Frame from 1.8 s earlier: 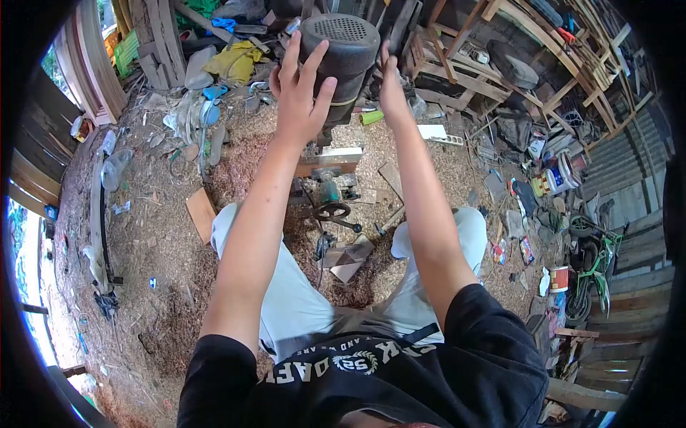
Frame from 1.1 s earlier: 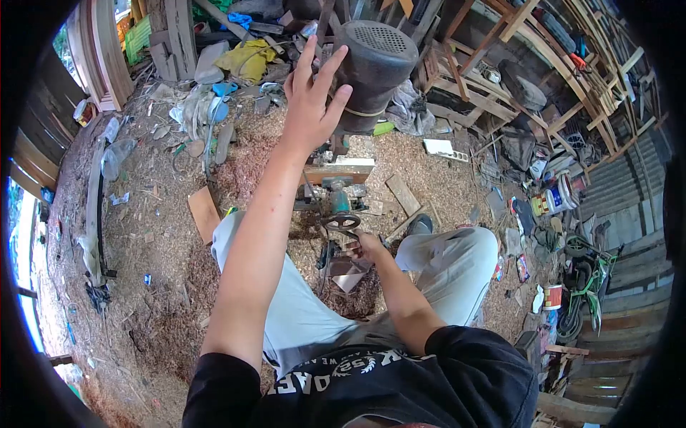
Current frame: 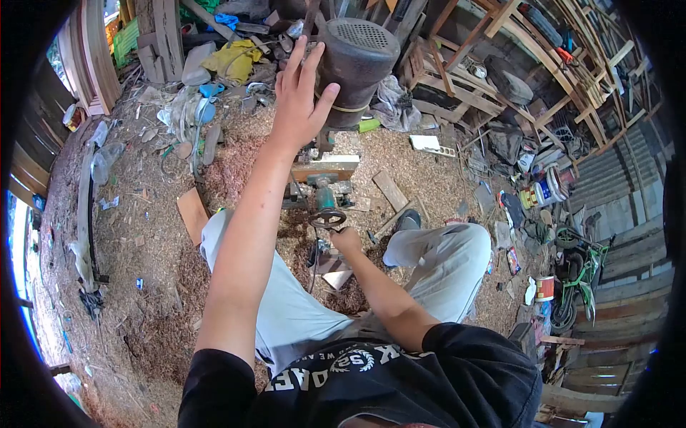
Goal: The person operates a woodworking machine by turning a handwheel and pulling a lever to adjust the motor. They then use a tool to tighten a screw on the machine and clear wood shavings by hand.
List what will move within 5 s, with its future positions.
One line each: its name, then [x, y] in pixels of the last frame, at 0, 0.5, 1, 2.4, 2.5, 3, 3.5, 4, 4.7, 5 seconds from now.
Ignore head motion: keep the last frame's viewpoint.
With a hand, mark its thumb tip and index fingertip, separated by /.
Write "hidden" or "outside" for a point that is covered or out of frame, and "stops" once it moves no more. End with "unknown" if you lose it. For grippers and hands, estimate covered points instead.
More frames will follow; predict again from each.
black-handled machine lever: hidden hidden hidden [400, 9] [410, 21] [418, 59] [422, 49] [424, 60] [424, 66] [431, 59]
dark vented motor head: [356, 64] [355, 64] [356, 61] [367, 60] [367, 61] [377, 71] [368, 64] [373, 59] [374, 53] [378, 59]
left hand: [337, 85]/[323, 47] [341, 85]/[326, 45] [334, 90]/[320, 46] [351, 97]/[338, 54] [349, 98]/[336, 57] [366, 119]/[362, 77] [370, 98]/[363, 59] [376, 86]/[365, 52] [369, 82]/[362, 49] [367, 76]/[359, 45]
right hand: [332, 232]/[340, 239] [328, 232]/[337, 236] [345, 227]/[339, 247] outside outside [439, 8]/[438, 28] [429, 14]/[444, 32] [427, 31]/[442, 47] [430, 40]/[442, 51] [441, 39]/[440, 43]

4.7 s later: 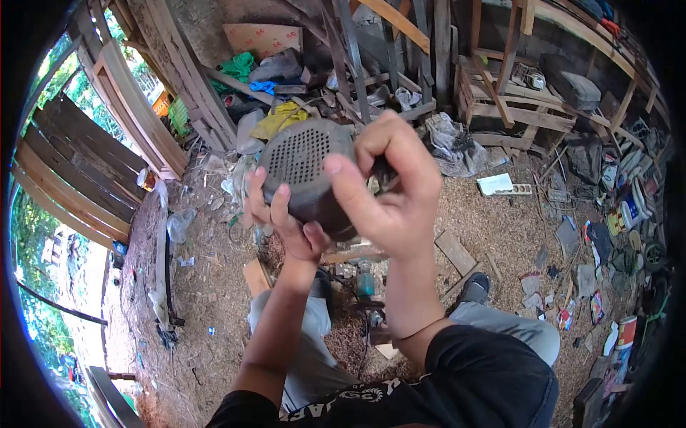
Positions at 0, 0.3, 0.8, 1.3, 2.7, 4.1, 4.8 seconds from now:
black-handled machine lever: [383, 173] [394, 154] [377, 132] [377, 132] [377, 132] [377, 132] hidden
black spoked handwheel: [370, 306] [370, 306] [370, 306] [367, 304] [356, 310] [348, 320] [348, 320]
dark vented motor head: [309, 177] [308, 191] [290, 212] [288, 213] [282, 218] [280, 211] [274, 213]
left hand: [311, 221]/[283, 184] [298, 221]/[277, 181] [294, 225]/[268, 193] [277, 228]/[249, 197] [260, 231]/[237, 202] [279, 243]/[253, 212] [268, 234]/[244, 203]
right hand: [331, 163]/[366, 168] [344, 155]/[356, 156] [380, 252]/[386, 223] [389, 309]/[382, 316] [375, 307]/[366, 314] [393, 182]/[390, 171] [404, 251]/[400, 251]

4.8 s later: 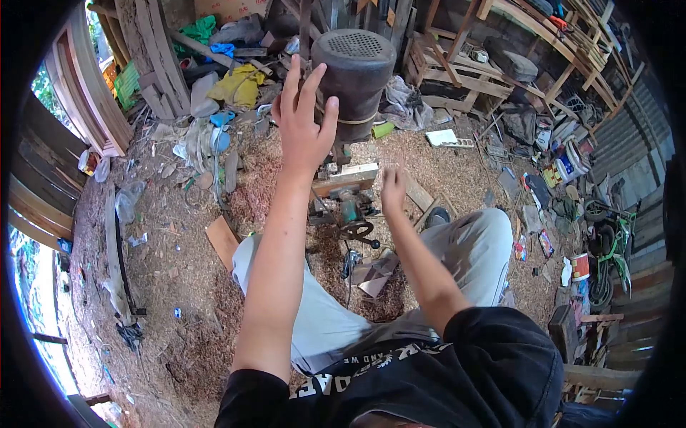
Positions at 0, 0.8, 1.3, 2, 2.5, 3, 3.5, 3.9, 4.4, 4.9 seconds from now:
black-handled machine lever: hidden hidden hidden hidden [401, 38] outside [466, 49] [454, 48] [450, 36] [445, 32]
dark vented motor head: [352, 77] [353, 79] [357, 76] [358, 72] [360, 58] [361, 58] [368, 69] [366, 73] [368, 67] [368, 64]
left hand: [333, 101]/[324, 68] [336, 105]/[324, 75] [352, 102]/[328, 69] [354, 106]/[333, 70] [360, 101]/[339, 68] [362, 103]/[352, 71] [367, 117]/[354, 81] [356, 118]/[346, 78] [373, 99]/[346, 62] [375, 93]/[345, 58]
right hand: [389, 170]/[383, 173] [362, 233]/[353, 241] [364, 235]/[355, 238] [388, 226]/[384, 230] [405, 24]/[390, 32] outside [440, 22]/[418, 36] [444, 25]/[416, 34] [432, 22]/[417, 37] [445, 33]/[419, 46]

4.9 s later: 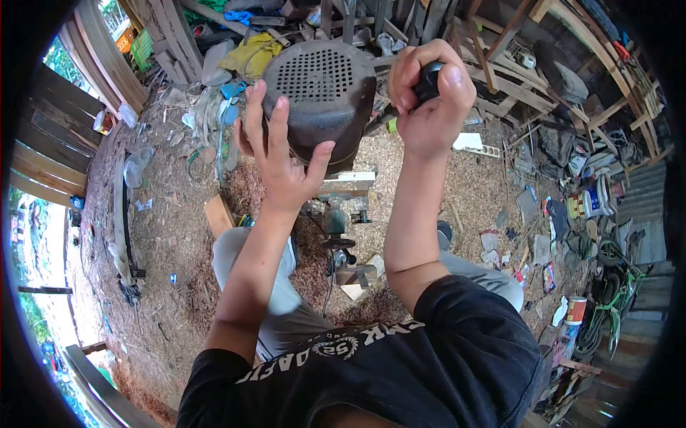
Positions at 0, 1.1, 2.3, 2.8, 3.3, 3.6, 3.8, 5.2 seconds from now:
black-handled machine lever: [422, 88] [409, 66] hidden hidden hidden hidden hidden outside
dark vented motor head: [319, 102] [284, 137] [293, 122] [290, 128] [295, 129] [295, 129] [295, 129] [303, 101]
left hand: [332, 142]/[284, 95] [268, 158]/[249, 116] [257, 146]/[241, 117] [266, 146]/[237, 111] [257, 144]/[229, 107] [255, 148]/[223, 112] [248, 149]/[217, 113] [333, 159]/[309, 124]
right hand: [450, 63]/[403, 77] [386, 110]/[389, 78] [341, 239]/[331, 246] [343, 242]/[338, 243] [341, 243]/[338, 244] [339, 242]/[336, 244] [336, 241]/[334, 245] outside

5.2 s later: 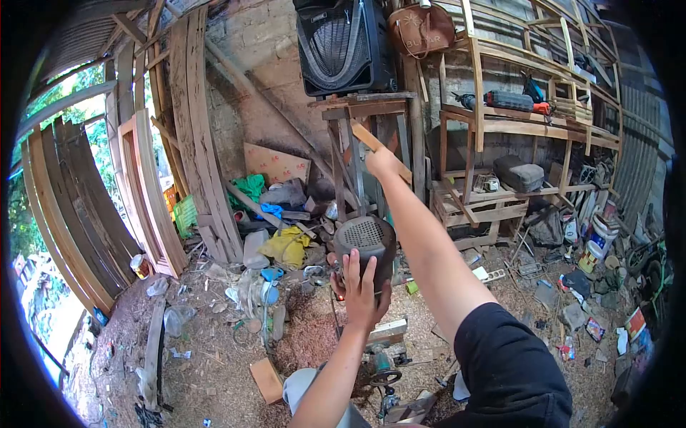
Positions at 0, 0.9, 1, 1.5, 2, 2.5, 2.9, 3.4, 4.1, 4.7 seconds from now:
black-handled machine lever: [379, 182] [415, 237] [411, 234] [410, 233] [412, 224] [412, 230] [414, 236] [417, 234] [402, 220] [402, 220]
left hand: [384, 281]/[373, 258] [386, 283]/[366, 262] [383, 282]/[365, 259] [376, 274]/[359, 252] [393, 268]/[365, 247] [393, 264]/[365, 247] [394, 266]/[367, 249] [390, 265]/[364, 248] [344, 286]/[328, 263] [306, 280]/[300, 264]
right hand: [371, 149]/[378, 155] [404, 197]/[404, 212] [406, 194]/[404, 205] [413, 197]/[404, 218] [417, 201]/[405, 223] [417, 215]/[410, 229] [420, 220]/[411, 232] [425, 221]/[408, 231] [411, 280]/[406, 262] [403, 375]/[389, 388]

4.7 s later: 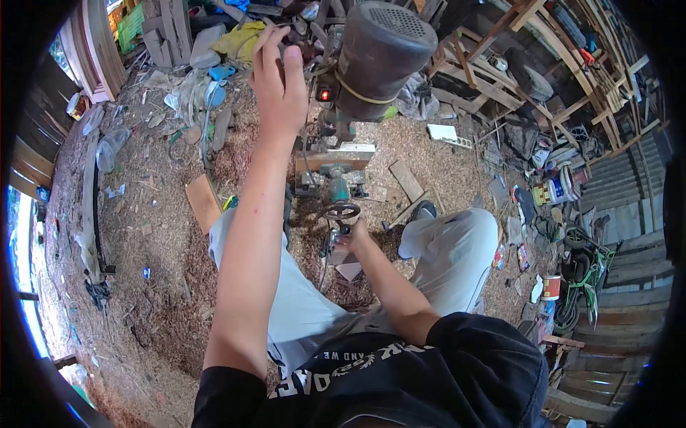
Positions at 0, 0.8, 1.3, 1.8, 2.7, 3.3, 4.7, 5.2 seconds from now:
black-handled machine lever: [454, 28] [454, 28] [454, 28] [454, 28] [454, 28] [454, 28] [458, 45] [464, 56]
dark vented motor head: [382, 56] [382, 56] [382, 56] [382, 56] [382, 56] [390, 43] [392, 47] [388, 48]
left hand: [296, 51]/[289, 30] [293, 42]/[296, 32] [310, 42]/[312, 32] [315, 44]/[318, 33] [312, 43]/[312, 34] [400, 80]/[391, 37] [431, 69]/[395, 20] [426, 74]/[392, 26]
right hand: [359, 213]/[340, 225] [341, 212]/[337, 216] [334, 212]/[333, 217] [338, 211]/[333, 214] [338, 210]/[331, 216] [431, 129]/[422, 134] [490, 5]/[478, 17] [502, 38]/[487, 38]

